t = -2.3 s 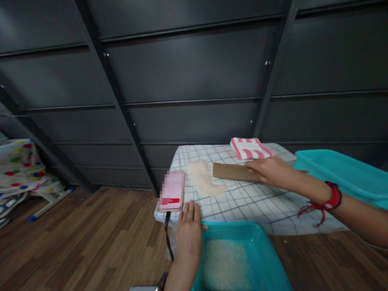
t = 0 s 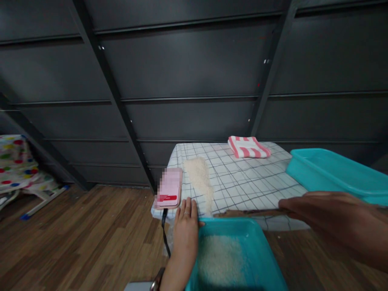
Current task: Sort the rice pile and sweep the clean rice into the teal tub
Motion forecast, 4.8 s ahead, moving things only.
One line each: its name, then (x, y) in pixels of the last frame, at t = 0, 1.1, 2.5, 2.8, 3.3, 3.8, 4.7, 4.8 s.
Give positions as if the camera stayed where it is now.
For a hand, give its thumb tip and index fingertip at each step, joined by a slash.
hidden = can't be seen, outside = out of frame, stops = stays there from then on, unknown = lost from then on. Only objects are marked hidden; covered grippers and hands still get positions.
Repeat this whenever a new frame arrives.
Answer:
brown cardboard sheet: hidden hidden (254, 207) (245, 206) (243, 210) (243, 212) (260, 200) (262, 199)

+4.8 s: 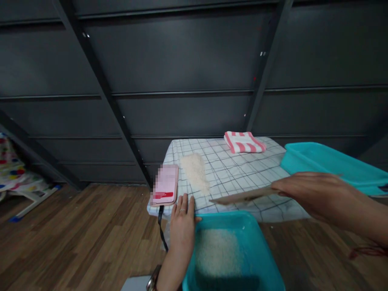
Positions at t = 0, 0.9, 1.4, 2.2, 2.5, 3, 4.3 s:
brown cardboard sheet: (258, 193) (265, 202) (228, 165) (222, 168) (221, 168) (215, 170) (241, 184)
right hand: (291, 187)/(268, 196) (299, 196)/(273, 203) (243, 163)/(230, 163) (237, 163)/(226, 167) (235, 163)/(224, 166) (230, 164)/(220, 169) (255, 180)/(243, 182)

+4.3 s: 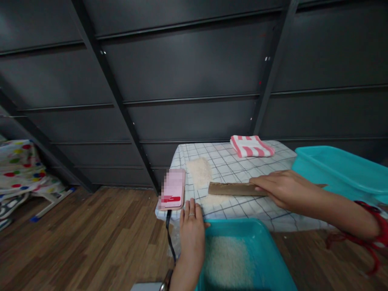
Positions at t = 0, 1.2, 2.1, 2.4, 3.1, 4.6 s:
brown cardboard sheet: (250, 189) (270, 223) (244, 184) (242, 184) (228, 184) (231, 187)
left hand: (196, 218)/(198, 206) (195, 217)/(198, 205) (197, 219)/(198, 207) (196, 219)/(197, 206) (198, 217)/(197, 201) (197, 220)/(191, 198)
right hand: (264, 185)/(252, 188) (302, 219)/(287, 230) (263, 180)/(248, 184) (259, 179)/(243, 182) (245, 179)/(232, 183) (248, 171)/(237, 180)

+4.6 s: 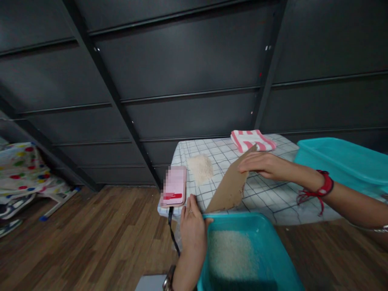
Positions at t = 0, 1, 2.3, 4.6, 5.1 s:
brown cardboard sheet: (232, 183) (251, 198) (251, 201) (249, 204) (251, 211)
left hand: (199, 216)/(192, 194) (197, 216)/(194, 196) (198, 216)/(193, 191) (195, 214)/(200, 197) (193, 212)/(200, 197)
right hand: (248, 166)/(237, 175) (276, 190)/(261, 203) (267, 195)/(264, 206) (278, 205)/(258, 213) (280, 230)/(259, 229)

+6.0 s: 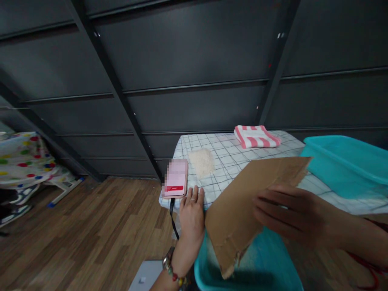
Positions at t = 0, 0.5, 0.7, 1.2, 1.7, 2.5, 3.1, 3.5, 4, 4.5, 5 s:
brown cardboard sheet: (249, 204) (245, 185) (247, 184) (246, 183) (245, 182) (251, 174) (240, 148) (237, 151) (241, 156) (241, 157) (237, 160)
left hand: (195, 203)/(202, 190) (201, 209)/(202, 190) (202, 209)/(201, 189) (203, 215)/(209, 208) (199, 209)/(205, 189) (206, 210)/(206, 194) (204, 210)/(202, 193) stops
right hand: (278, 218)/(257, 220) (259, 200)/(244, 193) (256, 201)/(243, 195) (256, 198)/(243, 194) (254, 196)/(242, 192) (274, 182)/(256, 178) (250, 144)/(240, 145) (250, 149)/(238, 150) (252, 150)/(242, 152) (253, 152)/(242, 154) (253, 156)/(240, 159)

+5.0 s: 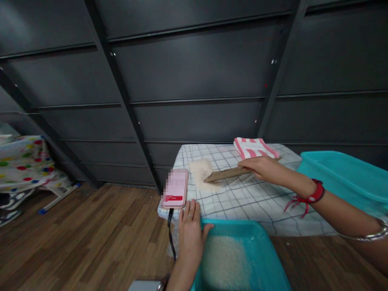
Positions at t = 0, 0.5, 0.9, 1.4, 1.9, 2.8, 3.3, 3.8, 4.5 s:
brown cardboard sheet: (236, 171) (239, 172) (245, 173) (248, 172) (256, 175) (278, 217) (279, 220) (269, 214) (267, 194)
right hand: (251, 168)/(239, 170) (255, 168)/(242, 170) (259, 167)/(247, 169) (260, 168)/(251, 169) (265, 170)/(258, 173) (323, 216)/(286, 221) (322, 219)/(289, 229) (290, 212)/(282, 227) (299, 196)/(271, 198)

